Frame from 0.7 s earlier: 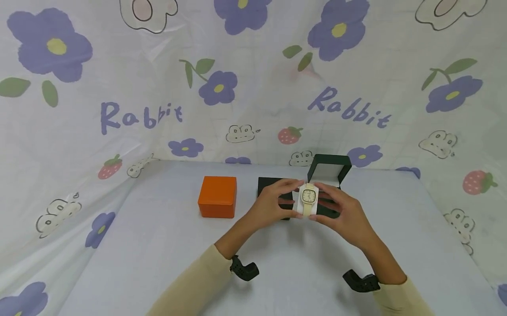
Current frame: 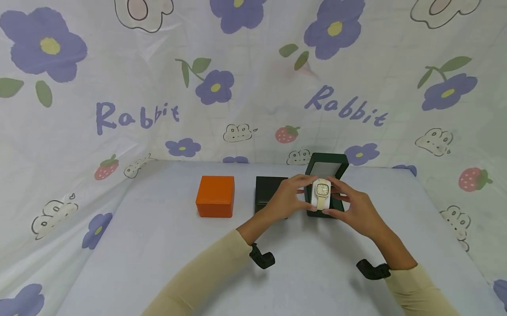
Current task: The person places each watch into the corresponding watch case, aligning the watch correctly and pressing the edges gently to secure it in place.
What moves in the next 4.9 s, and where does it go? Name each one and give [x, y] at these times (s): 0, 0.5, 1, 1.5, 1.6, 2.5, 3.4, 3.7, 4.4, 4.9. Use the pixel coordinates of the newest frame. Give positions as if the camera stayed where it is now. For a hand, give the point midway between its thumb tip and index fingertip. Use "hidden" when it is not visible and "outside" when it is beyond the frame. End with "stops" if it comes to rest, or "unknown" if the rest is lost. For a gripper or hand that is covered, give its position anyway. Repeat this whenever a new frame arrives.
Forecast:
right hand: [323, 192] [327, 191] [328, 191] [327, 191] [326, 192] [327, 192] [338, 154] [334, 149] [332, 155] [333, 164]

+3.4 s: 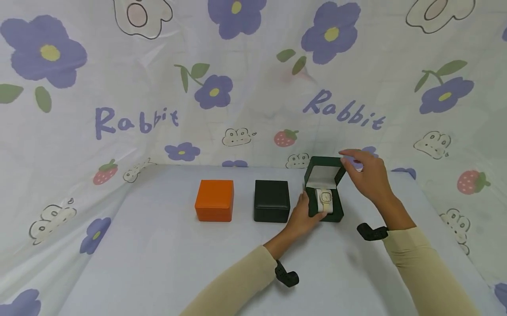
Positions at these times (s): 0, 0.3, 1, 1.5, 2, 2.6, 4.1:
dark green hinged watch box: [324, 189] [324, 189] [324, 189] [325, 192] [326, 194] [325, 197] [325, 199]
right hand: [337, 157] [333, 152] [331, 158] [331, 167] [333, 173] [333, 187] [330, 201]

